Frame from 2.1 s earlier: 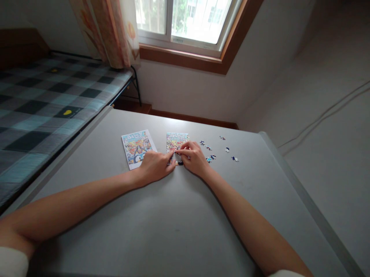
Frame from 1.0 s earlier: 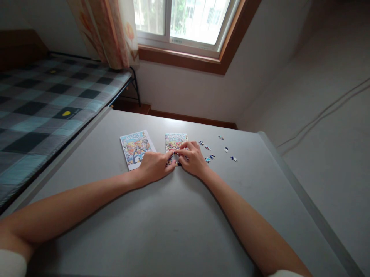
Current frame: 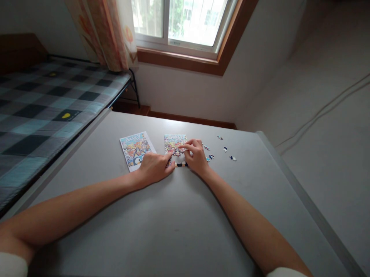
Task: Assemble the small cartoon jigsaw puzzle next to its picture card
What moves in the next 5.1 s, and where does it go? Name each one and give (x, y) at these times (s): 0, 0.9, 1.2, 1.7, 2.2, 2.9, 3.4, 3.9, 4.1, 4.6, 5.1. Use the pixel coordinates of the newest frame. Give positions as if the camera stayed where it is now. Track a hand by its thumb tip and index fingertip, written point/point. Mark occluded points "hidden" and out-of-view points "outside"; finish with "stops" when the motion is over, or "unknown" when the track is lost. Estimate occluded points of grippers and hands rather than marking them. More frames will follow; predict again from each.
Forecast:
right hand: (186, 149)/(178, 149) (178, 154)/(172, 156) (177, 154)/(173, 157) (179, 154)/(172, 155) (186, 151)/(176, 150) (185, 151)/(176, 147) (188, 150)/(182, 140) (183, 149)/(182, 138) (182, 149)/(182, 138) (181, 149)/(182, 139) (198, 140)/(193, 131)

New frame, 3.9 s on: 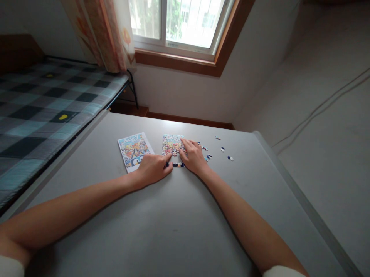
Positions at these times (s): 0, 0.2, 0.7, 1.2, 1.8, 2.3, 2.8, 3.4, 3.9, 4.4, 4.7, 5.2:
left hand: (171, 162)/(170, 158) (171, 163)/(171, 158) (172, 163)/(174, 156) (172, 163)/(174, 156) (172, 163)/(174, 156) (173, 166)/(178, 158) (175, 169)/(179, 164) (174, 166)/(177, 159) (173, 164)/(175, 155) (173, 163)/(175, 156) (173, 164)/(174, 158) (173, 164)/(173, 161)
right hand: (180, 149)/(180, 138) (180, 149)/(180, 138) (179, 149)/(180, 139) (196, 140)/(191, 132) (189, 156)/(181, 147) (191, 154)/(184, 146) (179, 163)/(179, 148) (201, 149)/(197, 143) (198, 151)/(193, 147) stops

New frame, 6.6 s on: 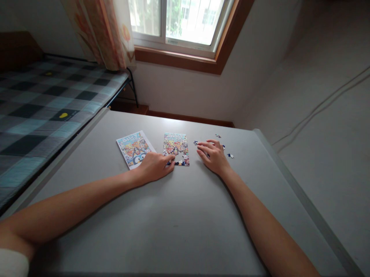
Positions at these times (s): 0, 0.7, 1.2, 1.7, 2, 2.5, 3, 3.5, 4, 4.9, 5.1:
blue and white jigsaw piece: (196, 143) (197, 146) (196, 146) (184, 141) (182, 144) (180, 151) (179, 152) (179, 151) (179, 152) (185, 148) (180, 151)
right hand: (198, 151)/(196, 148) (200, 148)/(200, 144) (197, 146)/(198, 146) (187, 140)/(185, 141) (185, 145)/(182, 145) (184, 150)/(180, 151) (183, 151)/(179, 152) (182, 151)/(179, 151) (180, 154)/(180, 153) (188, 148)/(184, 146) (182, 154)/(180, 150)

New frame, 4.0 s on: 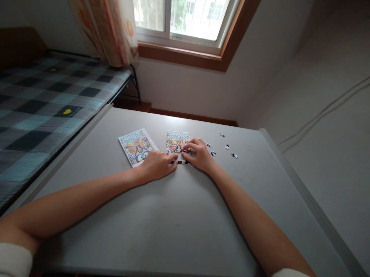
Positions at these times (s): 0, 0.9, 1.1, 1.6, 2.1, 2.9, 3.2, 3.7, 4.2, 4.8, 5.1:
blue and white jigsaw piece: (182, 151) (188, 147) (183, 150) (186, 147) (185, 148) (187, 143) (189, 145) (186, 147) (184, 151) (188, 148) (183, 149)
right hand: (183, 152)/(182, 152) (191, 147)/(187, 144) (185, 153)/(183, 149) (187, 148)/(184, 147) (188, 147)/(185, 146) (190, 145)/(184, 140) (191, 145)/(185, 143) (187, 148)/(187, 146) (186, 150)/(185, 149) (189, 147)/(186, 148) (185, 152)/(182, 149)

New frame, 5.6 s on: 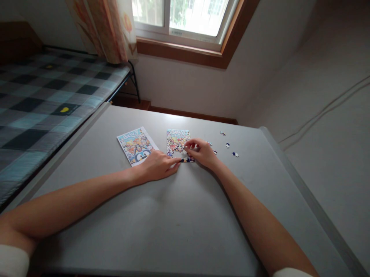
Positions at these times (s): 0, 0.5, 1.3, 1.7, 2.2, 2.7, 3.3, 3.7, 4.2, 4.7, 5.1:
blue and white jigsaw piece: (185, 148) (183, 146) (184, 145) (183, 144) (183, 144) (190, 141) (194, 137) (208, 138) (218, 147) stops
left hand: (178, 164)/(181, 161) (178, 165)/(183, 162) (178, 164)/(183, 160) (178, 165)/(182, 162) (179, 165)/(182, 161) (179, 165)/(182, 161) (179, 165)/(182, 162) (179, 165)/(183, 161) (179, 165)/(182, 161) (178, 164)/(182, 161) (175, 158)/(175, 150)
right hand: (185, 149)/(185, 147) (186, 147)/(183, 146) (187, 146)/(184, 143) (187, 147)/(183, 144) (187, 147)/(184, 144) (190, 143)/(192, 141) (197, 138)/(194, 135) (209, 137)/(207, 135) (216, 146)/(216, 142) (218, 146)/(216, 144) (197, 148)/(193, 148)

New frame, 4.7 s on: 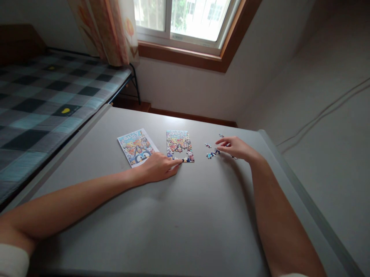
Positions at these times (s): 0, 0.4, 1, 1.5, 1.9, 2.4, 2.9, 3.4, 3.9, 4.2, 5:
cartoon picture card: (138, 148) (138, 148) (145, 146) (147, 144) stops
left hand: (178, 166)/(181, 162) (175, 160)/(175, 152) (142, 157)/(142, 139) (162, 161)/(164, 155) (171, 167)/(176, 161) stops
right hand: (217, 148)/(215, 146) (196, 150)/(193, 150) (188, 160)/(183, 159) (186, 162)/(180, 158) (187, 163)/(179, 158) (189, 161)/(182, 158) (191, 158)/(184, 154) (259, 143)/(257, 133) (252, 142)/(251, 137) (235, 152)/(235, 153) (226, 142)/(226, 138)

